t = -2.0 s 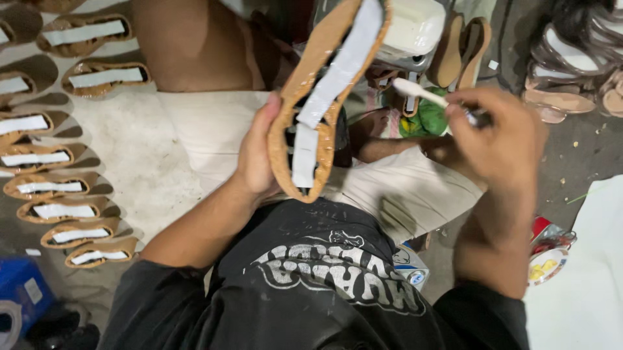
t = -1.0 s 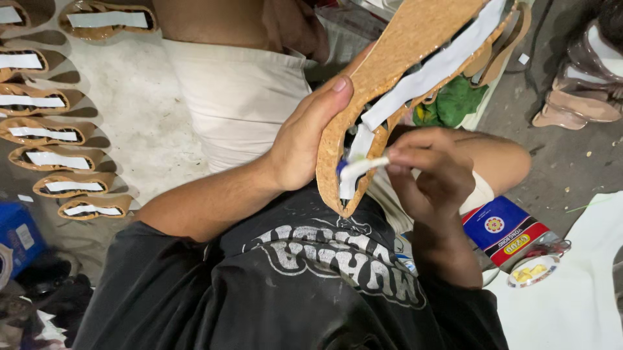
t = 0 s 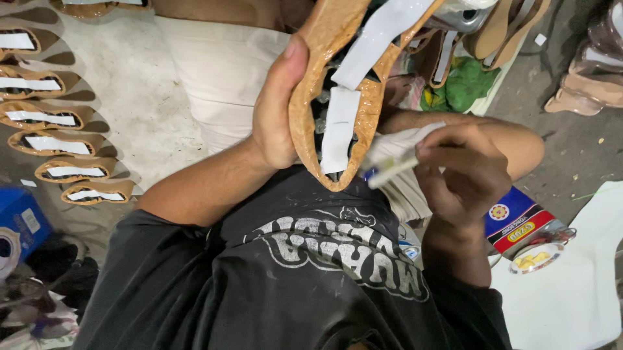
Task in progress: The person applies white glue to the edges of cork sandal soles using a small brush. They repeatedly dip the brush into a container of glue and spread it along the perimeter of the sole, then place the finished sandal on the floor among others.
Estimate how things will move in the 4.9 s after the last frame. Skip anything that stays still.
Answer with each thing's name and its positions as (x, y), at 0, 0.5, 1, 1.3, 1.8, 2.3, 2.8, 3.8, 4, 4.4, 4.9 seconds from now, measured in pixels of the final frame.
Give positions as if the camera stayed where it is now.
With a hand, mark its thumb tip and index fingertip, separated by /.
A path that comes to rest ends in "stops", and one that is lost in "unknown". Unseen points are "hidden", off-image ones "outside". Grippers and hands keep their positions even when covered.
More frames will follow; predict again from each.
white and blue toothbrush: (407, 163) (396, 145) (529, 178) outside (477, 191) (557, 137) (361, 72) (293, 95) (312, 97) (309, 84) (388, 69)
cork wedge sole with two-piece white strip: (358, 68) (357, 74) (334, 27) (400, 31) (332, 4) outside (129, 32) (5, 104) (6, 105) outside outside
left hand: (293, 44)/(357, 28) (293, 63)/(343, 5) (299, 10)/(375, 24) (346, 34)/(419, 47) (283, 8)/outside outside outside (120, 66)/(116, 77) (116, 63)/(116, 72) (132, 70)/(131, 88) outside
right hand: (418, 157)/(422, 149) (415, 148)/(419, 139) (493, 185)/(491, 164) (525, 107)/(560, 123) (385, 154)/(420, 161) (431, 105)/(463, 109) (336, 93)/(349, 93) (275, 108)/(284, 113) (295, 109)/(304, 113) (286, 106)/(304, 99) outside

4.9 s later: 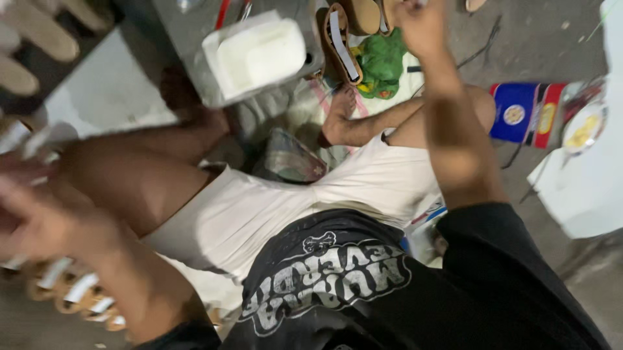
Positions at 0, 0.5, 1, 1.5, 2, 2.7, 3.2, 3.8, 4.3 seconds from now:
white and blue toothbrush: (353, 139) (408, 89) (468, 35) (384, 55) (364, 65) (330, 82) (330, 95) (340, 93) (335, 51)
cork wedge sole with white strip: (342, 44) (364, 53) (421, 20) (282, 113) (258, 126) (304, 135) (312, 140) (321, 137) (310, 135)
left hand: (16, 177)/(25, 169) (210, 103)/(195, 102) (251, 73)/(239, 63) (238, 115)/(282, 108) (219, 128)/(260, 118) (260, 135)/(288, 111) (269, 142)/(292, 111) (279, 139)/(300, 109) (263, 135)/(291, 110)
right hand: outside (378, 69)/(383, 68) (418, 73)/(438, 47) (386, 68)/(391, 55) (311, 35)/(304, 30) (338, 94)/(335, 78) (340, 96)/(339, 86) (348, 93)/(347, 85) (349, 67)/(346, 55)

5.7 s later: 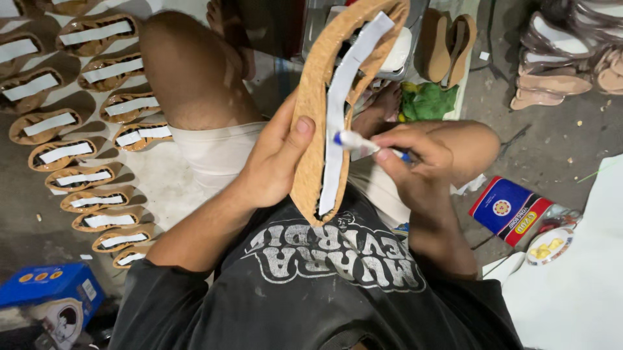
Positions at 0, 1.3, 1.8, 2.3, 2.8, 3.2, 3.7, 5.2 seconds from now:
white and blue toothbrush: (376, 148) (371, 190) (405, 138) (391, 148) (377, 158) (370, 165) (374, 157) (456, 122)
cork wedge sole with white strip: (338, 107) (332, 108) (311, 90) (286, 60) (343, 81) (355, 94) (361, 106) (289, 122)
left hand: (306, 122)/(322, 82) (310, 105)/(317, 66) (287, 93)/(294, 72) (244, 81)/(271, 59) (299, 92)/(324, 62) (312, 99)/(335, 69) (319, 101)/(350, 83) (279, 159)/(285, 83)
right hand: (380, 153)/(380, 142) (376, 181)/(382, 178) (407, 135)/(411, 130) (407, 58)/(409, 45) (385, 165)/(386, 153) (379, 165)/(384, 159) (384, 154)/(385, 148) (459, 137)/(465, 122)

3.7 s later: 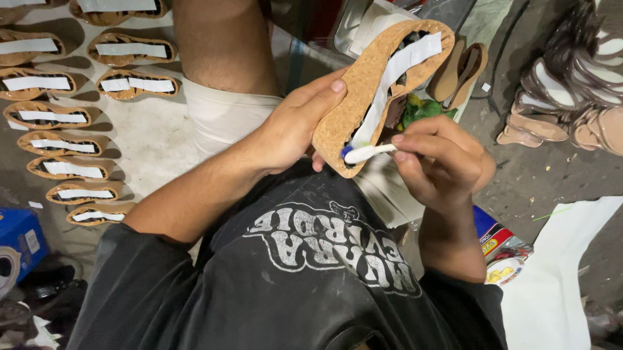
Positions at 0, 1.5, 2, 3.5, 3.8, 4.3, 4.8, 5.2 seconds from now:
white and blue toothbrush: (387, 148) (479, 119) (422, 78) (445, 63) (360, 129) (404, 103) (438, 84) (390, 100)
cork wedge sole with white strip: (380, 94) (312, 99) (337, 89) (351, 107) (315, 71) (287, 87) (316, 84) (340, 122)
left hand: (339, 83)/(369, 69) (295, 138)/(315, 55) (289, 52)/(353, 16) (310, 36)/(362, 13) (262, 16)/(318, 15) (267, 71)/(301, 79) (290, 69)/(289, 24) (319, 108)/(311, 48)
right hand: (397, 146)/(401, 140) (481, 134)/(488, 119) (426, 96)/(444, 81) (472, 76)/(482, 59) (381, 132)/(377, 118) (396, 34)/(398, 24) (442, 94)/(444, 86) (399, 106)/(404, 93)

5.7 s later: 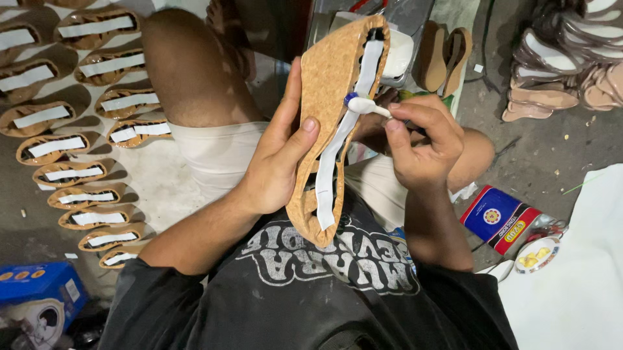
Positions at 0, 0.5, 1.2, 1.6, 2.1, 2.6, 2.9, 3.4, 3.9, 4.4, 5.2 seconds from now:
white and blue toothbrush: (385, 113) (367, 141) (391, 119) (363, 161) (412, 101) (403, 115) (398, 124) (349, 163) (356, 183) (368, 172) (537, 121)
cork wedge sole with white strip: (338, 126) (342, 117) (345, 114) (348, 109) (321, 100) (286, 78) (319, 85) (345, 96) (349, 102) (357, 108) (367, 113)
left hand: (316, 119)/(298, 59) (318, 111)/(293, 55) (323, 115)/(298, 55) (328, 104)/(298, 45) (293, 89)/(298, 69) (245, 89)/(267, 52) (276, 99)/(288, 54) (301, 107)/(314, 60) (305, 106)/(321, 61) (315, 108)/(333, 66) (305, 106)/(355, 112)
right hand: (393, 119)/(396, 110) (378, 139)/(383, 134) (397, 127)/(405, 119) (369, 157)/(372, 152) (416, 101)/(421, 92) (405, 69)/(410, 62) (402, 122)/(405, 114) (353, 163)/(358, 154) (359, 175)/(363, 167) (375, 168)/(375, 159) (476, 127)/(501, 75)

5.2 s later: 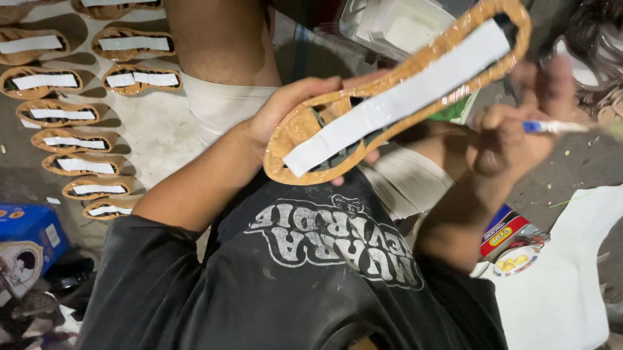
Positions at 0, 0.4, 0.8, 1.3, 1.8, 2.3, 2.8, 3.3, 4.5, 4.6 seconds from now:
white and blue toothbrush: (574, 127) (565, 71) (456, 12) (421, 73) (379, 148) (379, 156) (379, 164) (494, 211) (537, 64) (484, 25)
cork wedge sole with white strip: (399, 97) (419, 89) (359, 37) (305, 28) (362, 46) (353, 49) (351, 53) (352, 39) (46, 88) (32, 109)
left hand: (333, 80)/(385, 95) (292, 51)/(383, 70) (333, 135)/(304, 41) (331, 94)/(254, 15) (365, 142)/(307, 49) (363, 130)/(303, 47) (371, 135)/(308, 56) (359, 124)/(300, 30) outside outside
right hand: (510, 127)/(542, 75) (489, 84)/(474, 60) (463, 33)/(470, 19) (448, 78)/(451, 67) (385, 148)/(389, 141) (389, 155)/(394, 149) (389, 161)/(390, 154) (485, 228)/(457, 181) (478, 76)/(473, 84) (437, 49)/(437, 58)

